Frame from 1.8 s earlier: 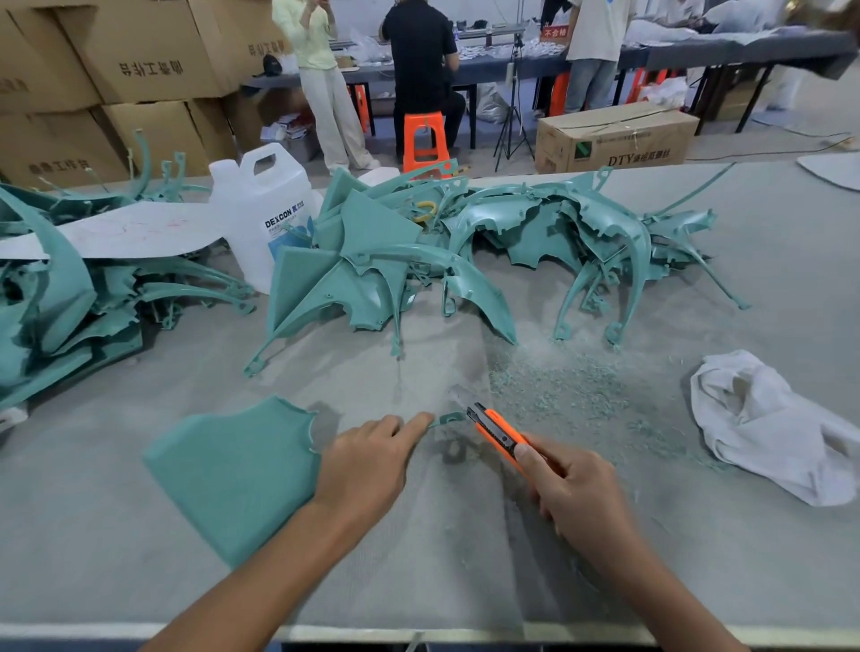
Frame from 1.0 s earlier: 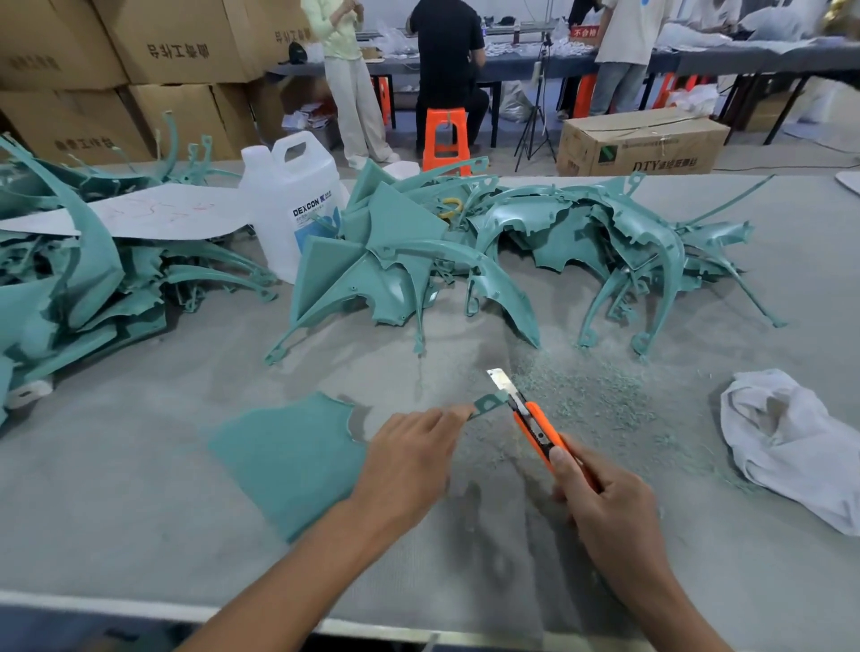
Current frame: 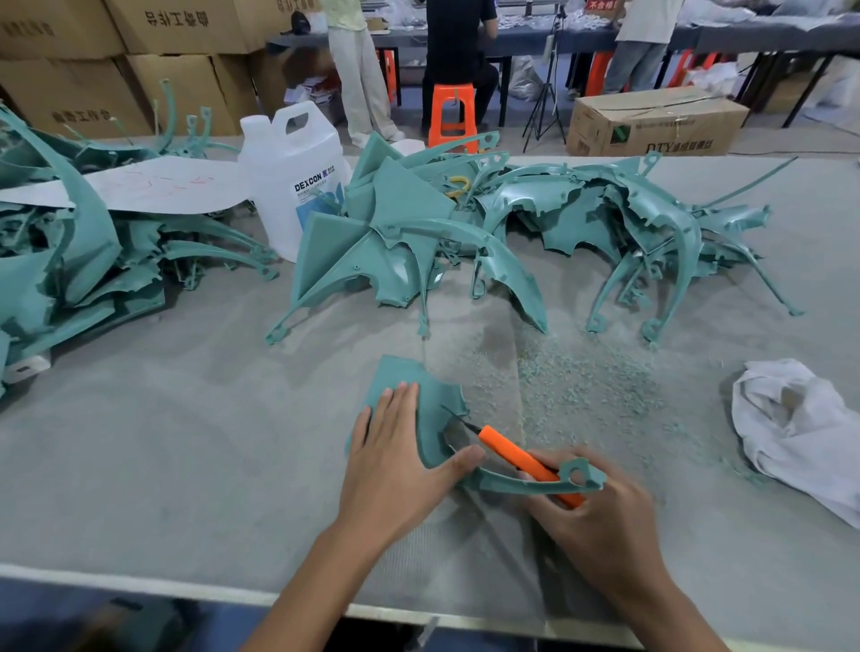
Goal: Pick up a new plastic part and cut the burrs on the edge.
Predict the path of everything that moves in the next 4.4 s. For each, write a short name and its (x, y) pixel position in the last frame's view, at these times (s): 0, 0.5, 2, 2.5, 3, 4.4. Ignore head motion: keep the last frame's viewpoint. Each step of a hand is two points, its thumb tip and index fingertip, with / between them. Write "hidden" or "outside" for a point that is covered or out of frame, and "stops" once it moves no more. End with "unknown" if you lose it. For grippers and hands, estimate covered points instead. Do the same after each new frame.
teal plastic part: (425, 414) (426, 411) (417, 415) (415, 412) (410, 436) (403, 500)
orange utility knife: (517, 454) (519, 448) (520, 446) (519, 443) (518, 442) (532, 439)
left hand: (477, 447)/(409, 375) (479, 447)/(407, 373) (428, 450)/(407, 381) (423, 451)/(407, 379) (410, 478)/(414, 393) (457, 464)/(431, 457)
right hand: (520, 498)/(524, 461) (524, 483)/(530, 466) (528, 471)/(534, 469) (528, 469)/(532, 465) (527, 467)/(529, 467) (557, 469)/(545, 460)

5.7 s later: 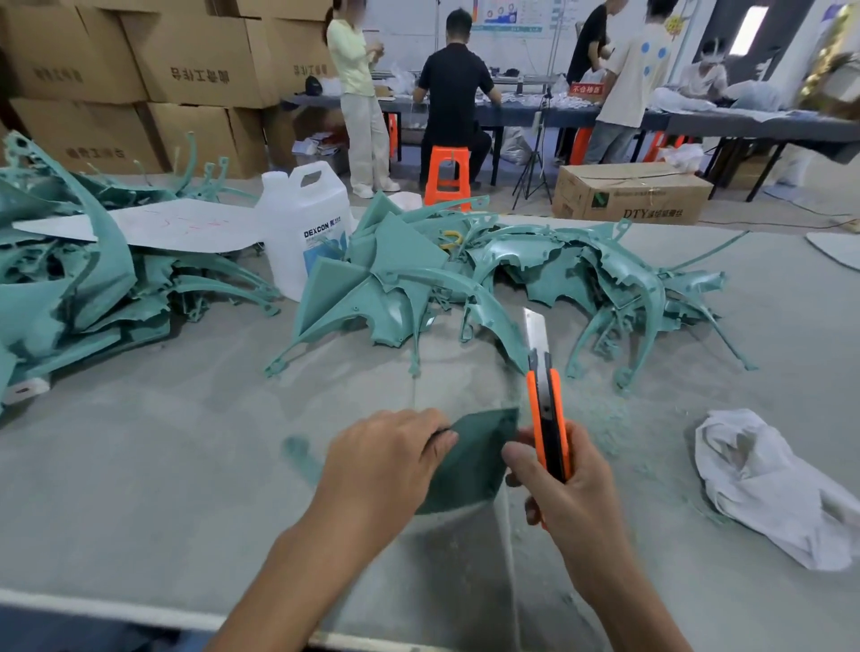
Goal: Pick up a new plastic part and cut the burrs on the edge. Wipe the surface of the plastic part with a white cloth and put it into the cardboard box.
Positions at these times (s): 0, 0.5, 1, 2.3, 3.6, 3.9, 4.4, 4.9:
teal plastic part: (464, 461) (442, 470) (452, 469) (466, 417) (433, 389) (485, 357) (441, 291) (449, 358)
orange utility knife: (546, 410) (495, 458) (506, 462) (507, 507) (642, 525) stops
white cloth: (773, 484) (773, 484) (773, 484) (773, 484) (714, 432) (541, 353) (528, 345) (486, 475)
left hand: (451, 424)/(439, 432) (438, 437)/(424, 427) (440, 449)/(426, 441) (439, 431)/(440, 415) (394, 391)/(414, 364) (484, 399)/(512, 396) (420, 347)/(439, 291) (404, 367)/(394, 327)
right hand: (506, 450)/(523, 447) (506, 501)/(497, 475) (521, 500)/(513, 483) (500, 504)/(483, 518) (717, 434)/(716, 417) (513, 397)/(515, 364) (485, 434)/(484, 354) (475, 421)/(463, 362)

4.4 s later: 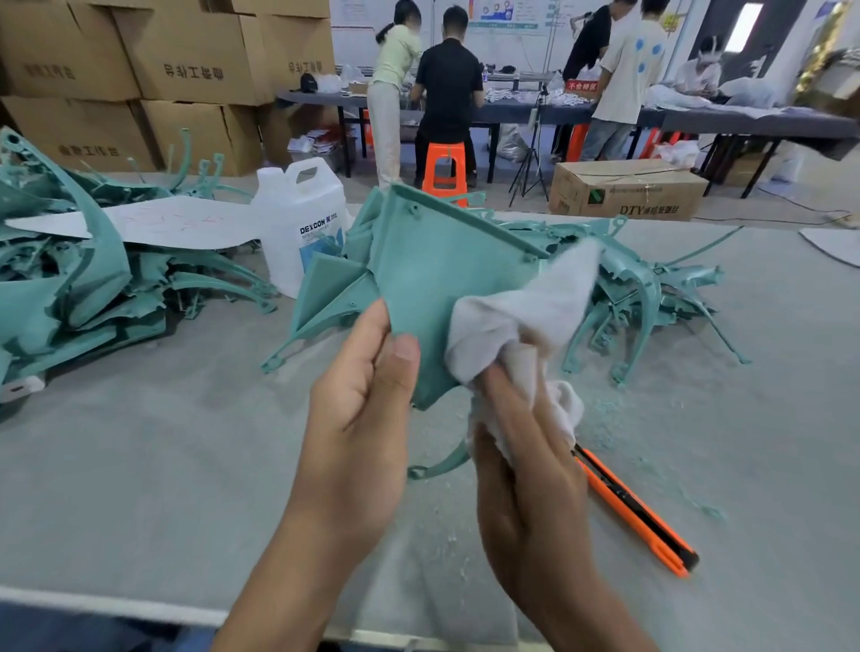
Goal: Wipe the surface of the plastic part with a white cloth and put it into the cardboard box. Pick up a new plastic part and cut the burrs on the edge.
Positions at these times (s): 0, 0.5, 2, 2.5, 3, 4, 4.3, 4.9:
teal plastic part: (437, 282) (445, 350) hidden hidden outside hidden hidden hidden
orange utility knife: (629, 505) (629, 505) hidden hidden hidden (603, 480) (603, 487) (616, 486)
white cloth: (524, 336) (483, 465) hidden hidden hidden (740, 457) stops
teal plastic part: (491, 312) (491, 312) (491, 312) hidden hidden (489, 305) (515, 297) (399, 444)
left hand: (416, 339)/(435, 283) (401, 360)/(391, 321) unknown
right hand: (482, 426)/(480, 346) (472, 412)/(459, 353) unknown

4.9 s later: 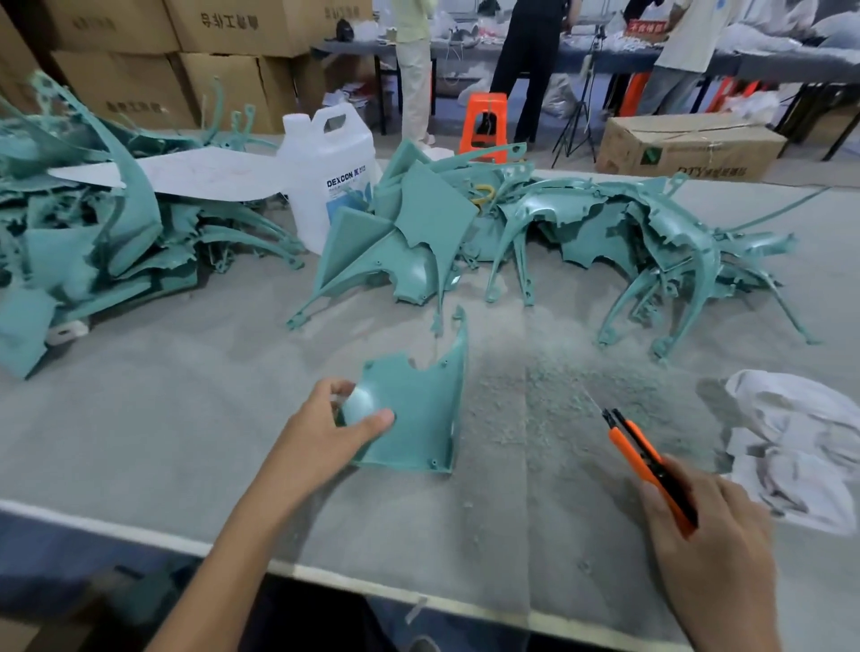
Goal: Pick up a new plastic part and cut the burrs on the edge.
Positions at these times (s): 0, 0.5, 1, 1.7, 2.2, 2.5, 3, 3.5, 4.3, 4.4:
orange utility knife: (648, 467) (665, 459) (560, 483) (569, 446) (569, 447) (561, 437) (563, 440) (491, 464) (593, 440) (594, 432)
teal plastic part: (414, 407) (441, 406) (454, 421) (458, 406) (458, 409) (458, 409) (450, 410) (429, 409) (483, 365) (478, 345)
left hand: (393, 411)/(359, 399) (429, 415)/(429, 400) (443, 442)/(450, 417) (434, 438)/(437, 436) (436, 439)/(439, 435) (434, 439)/(429, 448) (435, 437)/(431, 474) (423, 428)/(413, 471) (430, 369)/(420, 345) (443, 345)/(453, 309)
right hand: (650, 485)/(664, 462) (652, 482)/(681, 455) (557, 526)/(564, 458) (564, 476)/(566, 414) (568, 487)/(565, 422) (564, 472)/(566, 408) (552, 477)/(579, 413) (492, 505)/(499, 441) (588, 458)/(607, 419) (588, 468)/(608, 425)

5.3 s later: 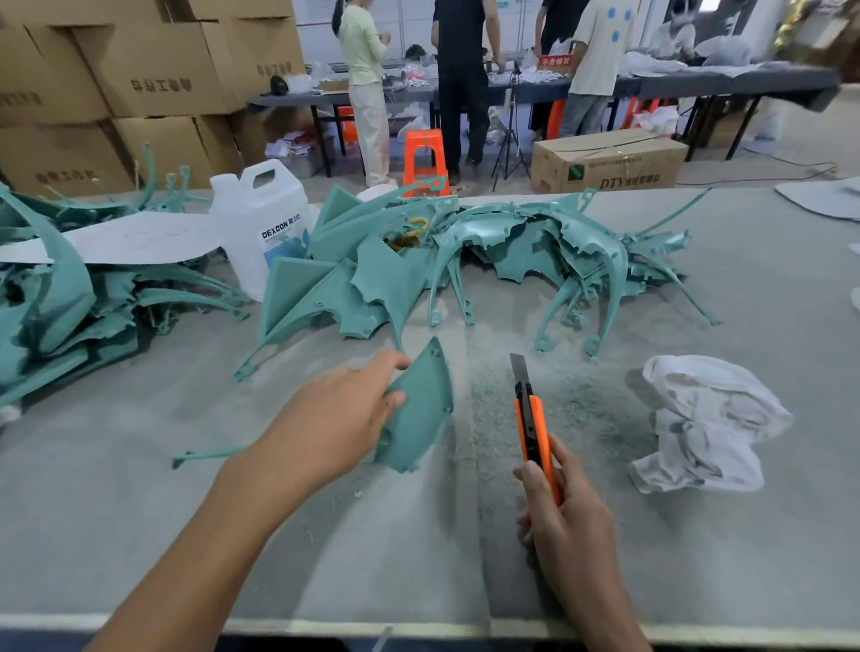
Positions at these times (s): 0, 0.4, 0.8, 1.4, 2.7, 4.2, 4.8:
orange utility knife: (533, 433) (491, 457) (473, 460) (464, 425) (541, 357) (505, 450) (591, 388)
teal plastic part: (417, 407) (430, 403) (435, 404) (425, 410) (435, 425) (423, 447) (425, 442)
left hand: (403, 385)/(412, 356) (416, 366)/(425, 341) (422, 373)/(427, 354) (412, 379)/(415, 372) (414, 401)/(391, 409) (400, 488)/(407, 426) (400, 493)/(402, 431)
right hand: (528, 469)/(533, 436) (499, 483)/(491, 496) (473, 479)/(471, 505) (461, 444)/(440, 428) (488, 379)/(512, 379) (516, 478)/(536, 482) (594, 393)/(617, 425)

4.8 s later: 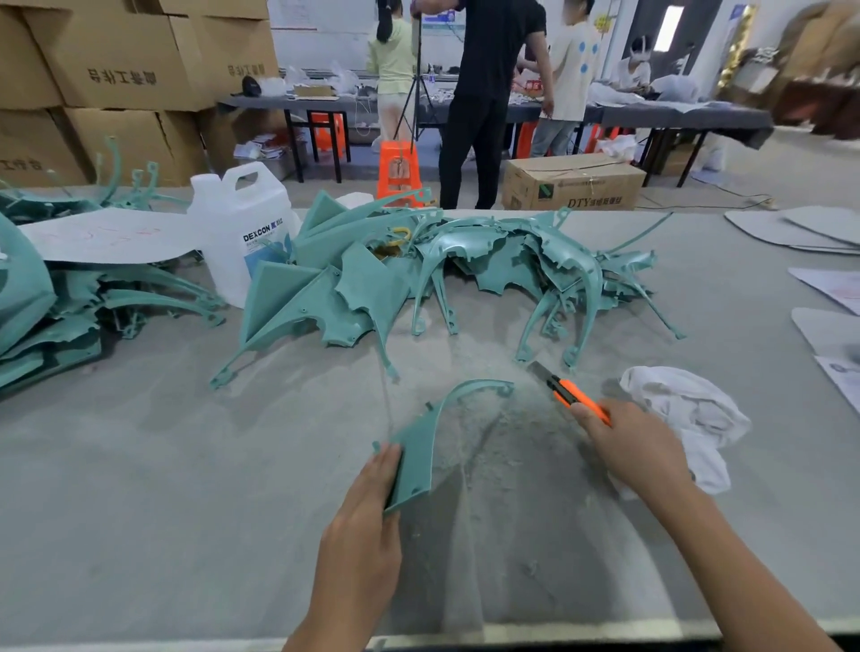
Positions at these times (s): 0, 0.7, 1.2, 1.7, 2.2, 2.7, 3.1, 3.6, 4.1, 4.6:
orange utility knife: (574, 397) (497, 420) (483, 418) (561, 388) (448, 430) (548, 377) (480, 389) (438, 425) (464, 405) (499, 401)
teal plastic part: (417, 450) (404, 445) (405, 445) (411, 444) (393, 429) (375, 420) (367, 423) (367, 446) (359, 442) (339, 457)
left hand: (391, 502)/(394, 439) (390, 476)/(384, 435) (391, 482)/(385, 437) (392, 493)/(390, 436) (384, 459)/(384, 473) (354, 483)/(358, 469) (358, 484)/(359, 469) (357, 508)/(361, 466) (346, 518)/(355, 486) (326, 526)/(327, 488)
right hand: (577, 401)/(598, 433) (496, 429)/(516, 458) (494, 433)/(499, 453) (567, 384)/(603, 408) (471, 463)/(472, 474) (551, 389)/(558, 419) (487, 415)/(494, 427) (456, 445)/(460, 461) (475, 432)/(475, 453) (499, 422)/(508, 449)

